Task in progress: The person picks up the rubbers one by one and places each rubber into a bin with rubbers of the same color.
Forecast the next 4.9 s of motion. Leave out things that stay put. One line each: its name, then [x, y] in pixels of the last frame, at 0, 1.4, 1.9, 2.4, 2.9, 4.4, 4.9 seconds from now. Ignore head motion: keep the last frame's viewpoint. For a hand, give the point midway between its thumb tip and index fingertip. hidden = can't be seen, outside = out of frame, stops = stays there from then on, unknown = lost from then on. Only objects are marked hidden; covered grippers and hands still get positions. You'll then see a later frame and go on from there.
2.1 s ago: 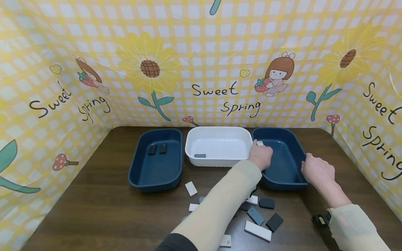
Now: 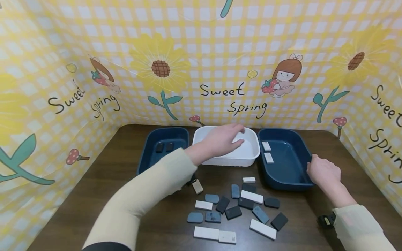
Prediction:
white rubber: [197, 186] [200, 188] [201, 186] [231, 167] [256, 150] [283, 150] [283, 154]
left hand: [237, 137] [194, 186] [195, 183] [225, 166] [252, 148] [278, 147] [276, 150]

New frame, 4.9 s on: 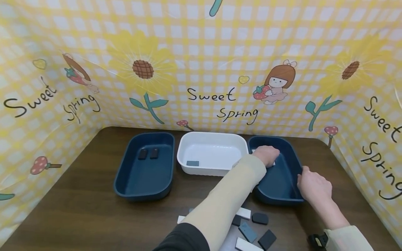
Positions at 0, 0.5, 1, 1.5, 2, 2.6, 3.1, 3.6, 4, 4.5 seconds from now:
white rubber: [273, 163] hidden hidden hidden hidden [266, 155] stops
left hand: [266, 159] [264, 157] [264, 155] [265, 151] [271, 152] [249, 157] [197, 170] [161, 191] [174, 210] [184, 213]

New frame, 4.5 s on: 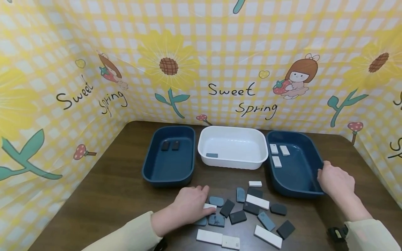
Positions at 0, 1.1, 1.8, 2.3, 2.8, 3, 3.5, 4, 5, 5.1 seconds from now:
white rubber: [210, 207] [207, 203] [213, 195] [253, 173] [278, 152] [289, 151] [301, 159] hidden hidden hidden
left hand: [204, 200] [205, 200] [212, 192] [248, 174] [273, 152] [283, 151] [295, 157] [299, 156] stops

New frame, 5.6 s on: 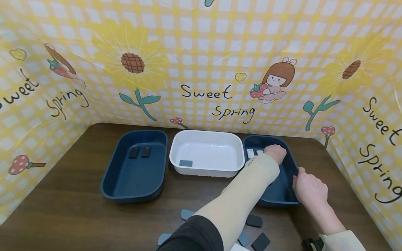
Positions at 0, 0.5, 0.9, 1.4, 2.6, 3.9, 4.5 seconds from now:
left hand: [274, 159] [275, 159] [274, 157] [269, 153] [186, 168] [182, 215] [177, 212]

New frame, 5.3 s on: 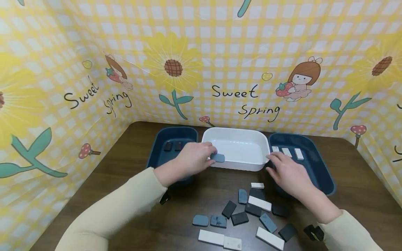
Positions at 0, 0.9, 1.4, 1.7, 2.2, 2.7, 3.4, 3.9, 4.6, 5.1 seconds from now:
blue-gray rubber: [218, 158] [214, 148] stops
blue-gray rubber: [201, 220] [201, 220] [201, 220] [201, 220] [201, 220] [201, 220] [201, 220] [201, 220] [202, 218] [202, 207]
left hand: [209, 158] [204, 146] [206, 146] [206, 146] [206, 147] [198, 161] [199, 201] [197, 214] [195, 217] [196, 207]
right hand: [260, 163] [254, 170] stops

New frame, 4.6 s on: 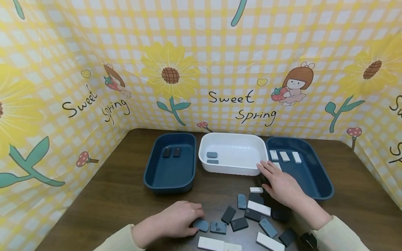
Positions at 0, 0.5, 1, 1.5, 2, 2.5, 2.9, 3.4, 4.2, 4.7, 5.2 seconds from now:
blue-gray rubber: [201, 224] [201, 214] [208, 180] [212, 152] [217, 144] [214, 147] stops
left hand: [194, 225] [195, 213] [201, 180] [205, 154] [208, 145] [205, 147] [206, 147] [206, 147] [217, 155] [236, 193] [238, 203]

